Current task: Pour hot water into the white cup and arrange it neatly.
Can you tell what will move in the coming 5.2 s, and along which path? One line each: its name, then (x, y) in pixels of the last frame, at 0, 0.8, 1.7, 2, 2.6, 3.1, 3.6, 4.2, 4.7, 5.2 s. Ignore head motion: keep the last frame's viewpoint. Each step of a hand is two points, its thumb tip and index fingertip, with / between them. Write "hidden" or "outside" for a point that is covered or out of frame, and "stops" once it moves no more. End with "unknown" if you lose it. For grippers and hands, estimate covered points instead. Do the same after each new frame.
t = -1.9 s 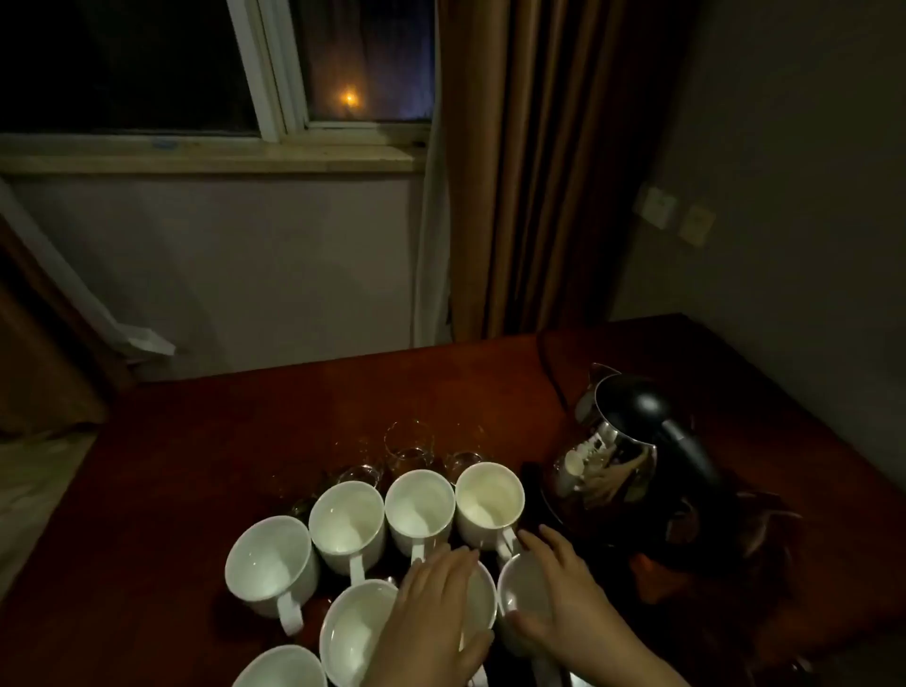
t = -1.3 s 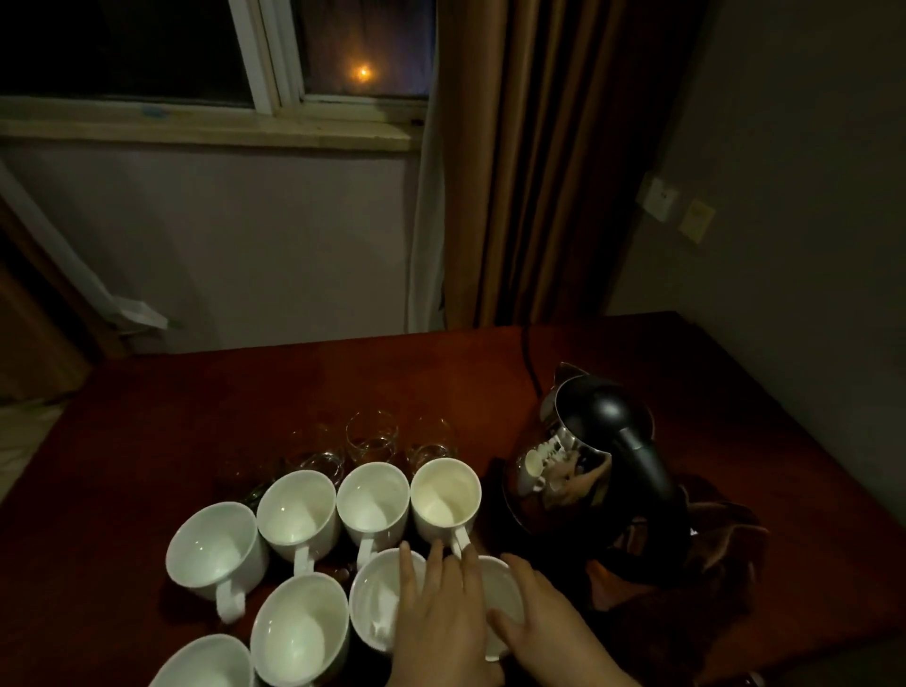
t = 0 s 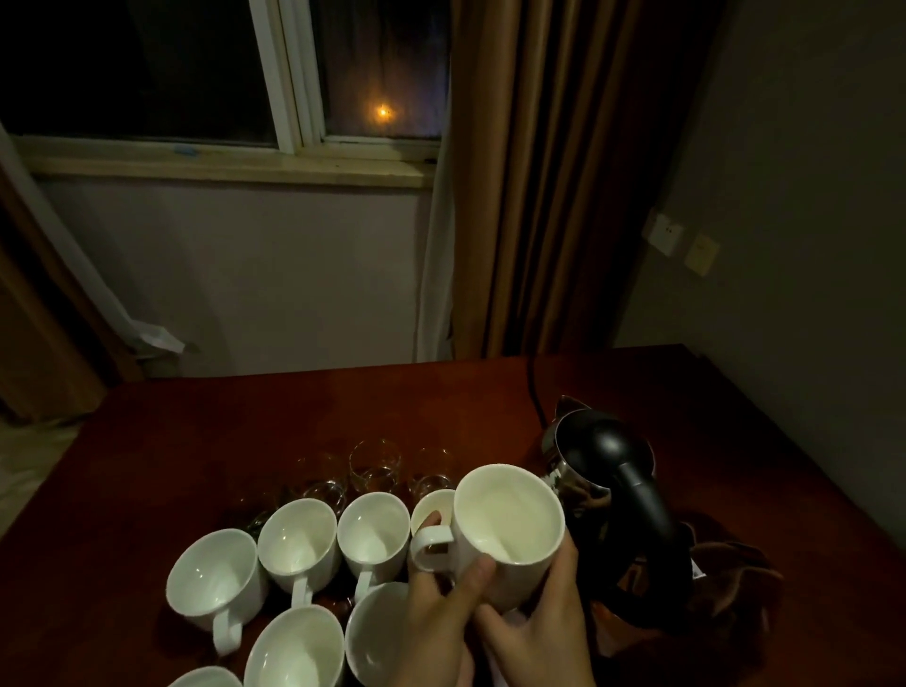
white ceramic cup: (504, 534) (471, 492) (453, 452) (456, 447) (465, 458) (472, 464) stops
steel electric kettle with black handle: (606, 499) (593, 499) (585, 466) (599, 480) (601, 497) (610, 499) (616, 504) (617, 505) (613, 508) (608, 495)
left hand: (489, 553)/(466, 500) (461, 504)/(455, 482) (440, 457)/(426, 446) (445, 453)/(423, 438) (456, 467)/(433, 445) (463, 475)/(441, 452) (462, 473)/(445, 453) (465, 476)/(451, 457) (463, 473)/(459, 464) (456, 473)/(454, 469)
right hand: (450, 612)/(535, 505) (616, 525)/(641, 508) (615, 457)/(625, 404) (644, 456)/(649, 388) (669, 477)/(642, 396) (725, 474)/(644, 385) (718, 471)/(644, 385) (711, 469)/(639, 387) (729, 495)/(655, 406) (645, 493)/(670, 433)

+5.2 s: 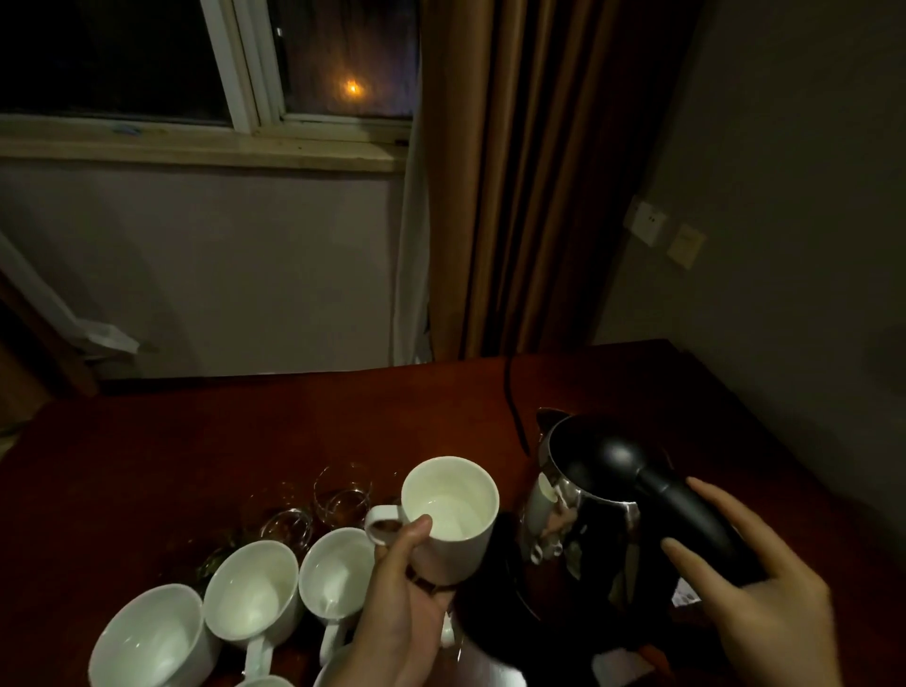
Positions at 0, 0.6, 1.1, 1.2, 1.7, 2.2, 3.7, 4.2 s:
white ceramic cup: (447, 517) (445, 516) (447, 511) (433, 498) (319, 403) (245, 412) (237, 400) (237, 400)
white ceramic cup: (330, 671) (330, 671) (330, 671) (330, 671) (330, 671) (330, 671) (330, 671) outside
steel electric kettle with black handle: (602, 524) (587, 519) (602, 505) stops
left hand: (432, 523)/(431, 505) (432, 519)/(434, 504) (435, 516)/(438, 498) (424, 504)/(428, 485) (275, 375)/(292, 383) (213, 415)/(200, 427) (349, 503)/(352, 460) outside/(353, 595)
right hand: (650, 544)/(685, 485) (616, 558)/(669, 513) (444, 558)/(486, 424) (404, 547)/(458, 403) (290, 431)/(321, 327) (232, 431)/(241, 356) (347, 472)/(328, 467) outside/(395, 622)

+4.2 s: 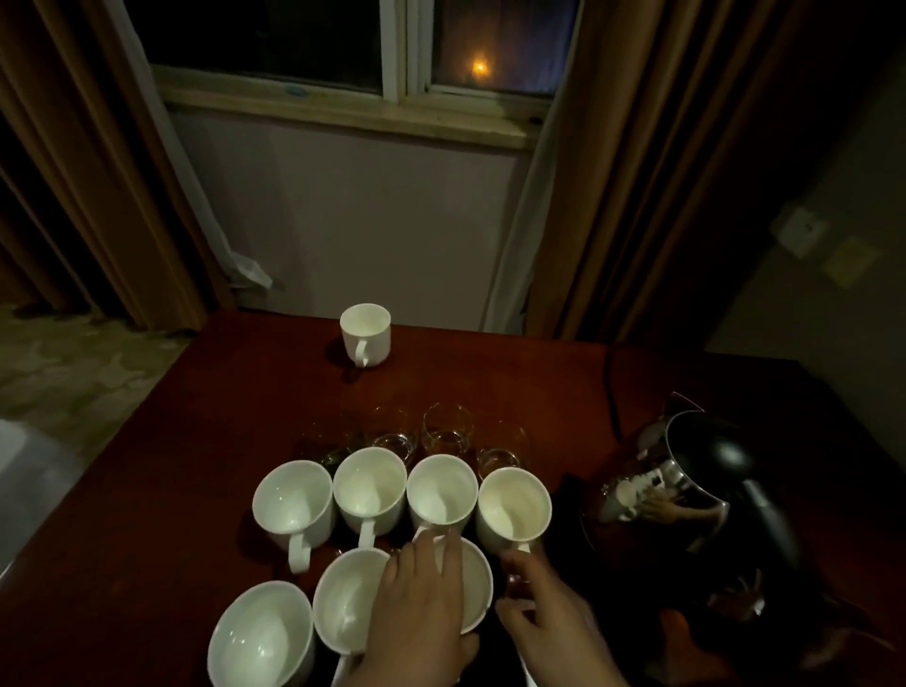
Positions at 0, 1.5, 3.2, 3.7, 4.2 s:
white ceramic cup: (459, 591) (615, 519) (588, 496) hidden hidden
steel electric kettle with black handle: (689, 510) (689, 510) (747, 557) hidden hidden
left hand: (474, 614)/(455, 510) (630, 586)/(602, 438) (612, 561)/(581, 446) unknown
right hand: (497, 599)/(492, 540) (560, 573)/(639, 478) outside/(900, 457) unknown

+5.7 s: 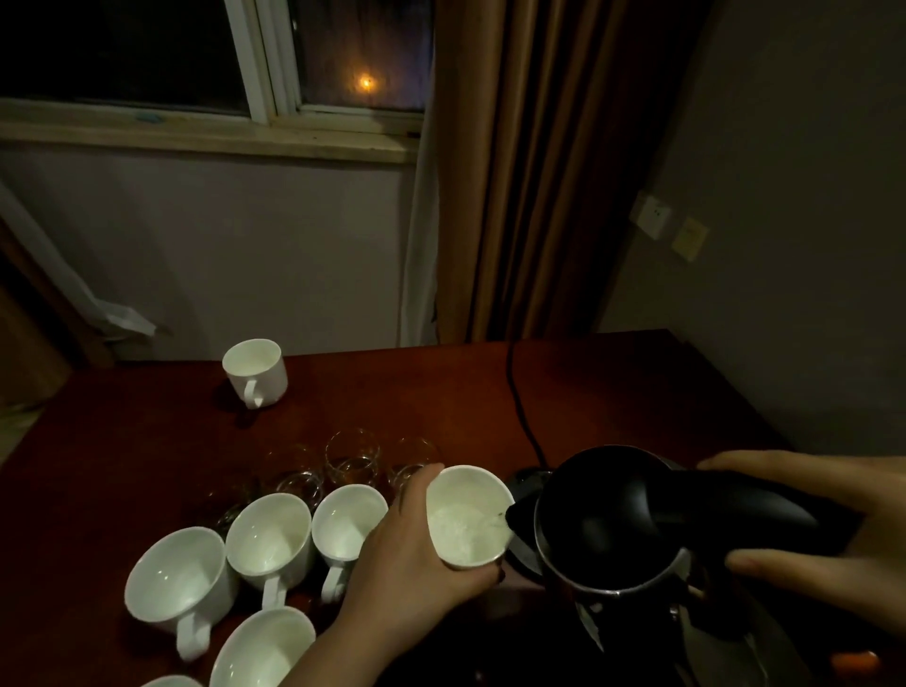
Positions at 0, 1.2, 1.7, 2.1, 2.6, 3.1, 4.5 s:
white ceramic cup: (467, 521) (371, 436) (408, 432) (398, 438) (407, 429) (363, 360) (323, 355)
steel electric kettle with black handle: hidden (604, 474) (591, 478) (607, 492) (588, 487) (596, 477) (596, 477)
left hand: (509, 565)/(454, 460) (404, 459)/(350, 382) (444, 458)/(393, 378) (430, 465)/(383, 384) (444, 461)/(390, 377) (364, 357)/(330, 334) (331, 364)/(297, 348)

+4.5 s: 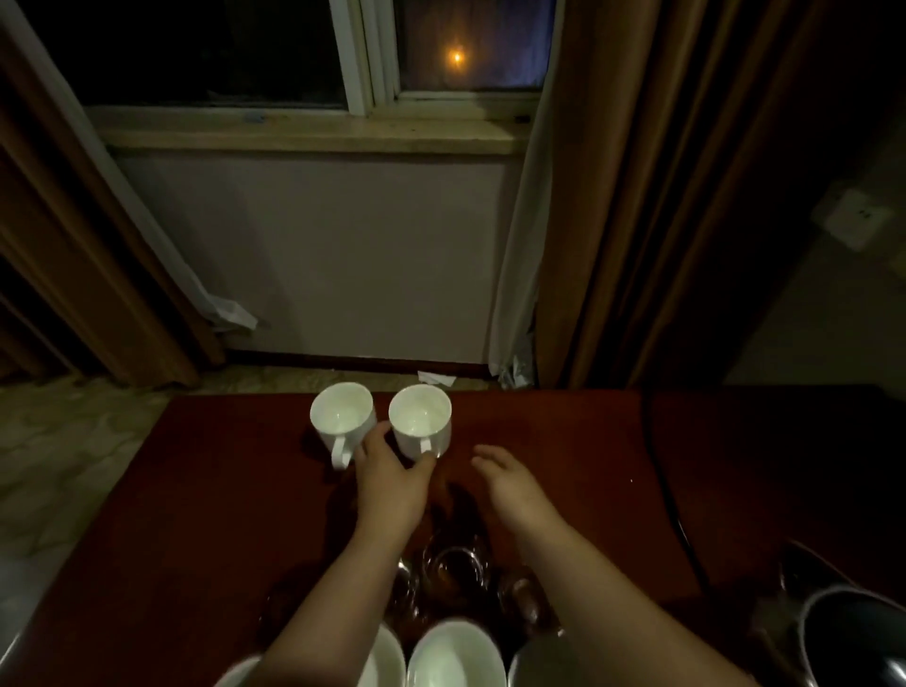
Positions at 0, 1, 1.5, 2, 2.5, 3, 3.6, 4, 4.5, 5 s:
steel electric kettle with black handle: (842, 635) (842, 635) (842, 635) (842, 635) (842, 635) (795, 674) outside outside outside hidden
left hand: (431, 446)/(391, 416) outside outside outside outside outside/(603, 681) outside outside outside outside
right hand: (473, 456)/(467, 441) outside outside outside outside outside unknown

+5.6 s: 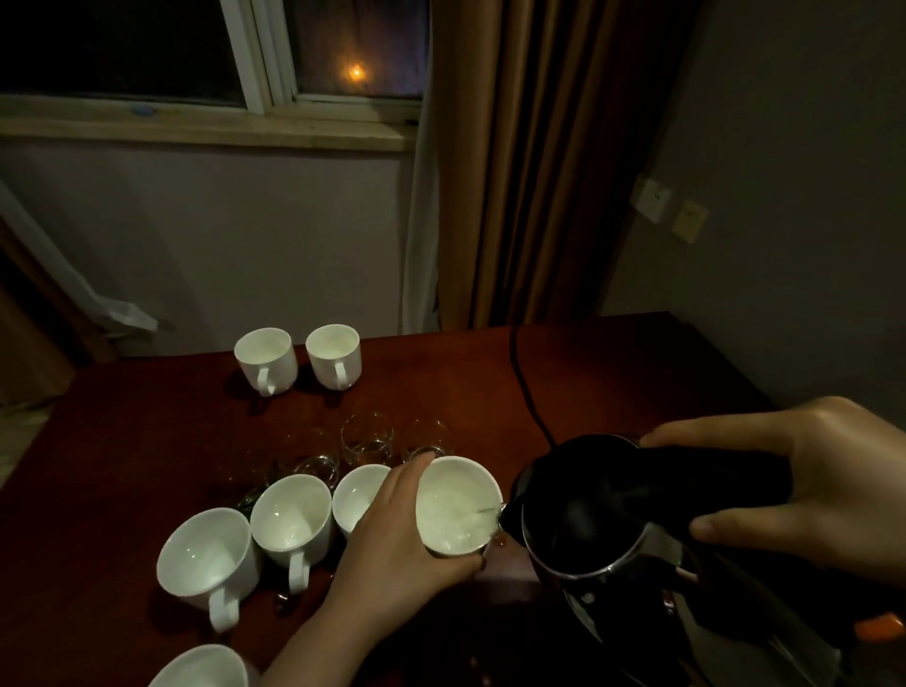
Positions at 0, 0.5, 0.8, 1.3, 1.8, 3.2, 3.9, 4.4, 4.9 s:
white ceramic cup: (456, 510) (431, 480) (439, 484) (445, 477) (462, 408) (392, 340) (386, 350) stops
white ceramic cup: (204, 670) (204, 670) (204, 670) (204, 670) hidden hidden outside outside (406, 558)
steel electric kettle with black handle: (644, 555) (636, 503) (619, 461) (603, 461) stops
left hand: (491, 550)/(443, 443) (465, 522)/(410, 416) (473, 524)/(415, 414) (481, 516)/(424, 410) (491, 432)/(436, 351) (412, 357)/(394, 335) (250, 659)/(197, 599) outside/(183, 645) (456, 618)/(418, 481)
right hand: (726, 569)/(645, 412) (721, 508)/(744, 423) (672, 476)/(713, 417) (642, 482)/(678, 441) (466, 427)/(475, 391) (407, 339)/(414, 332) (376, 488)/(358, 476) outside/(195, 670) (378, 631)/(411, 491)

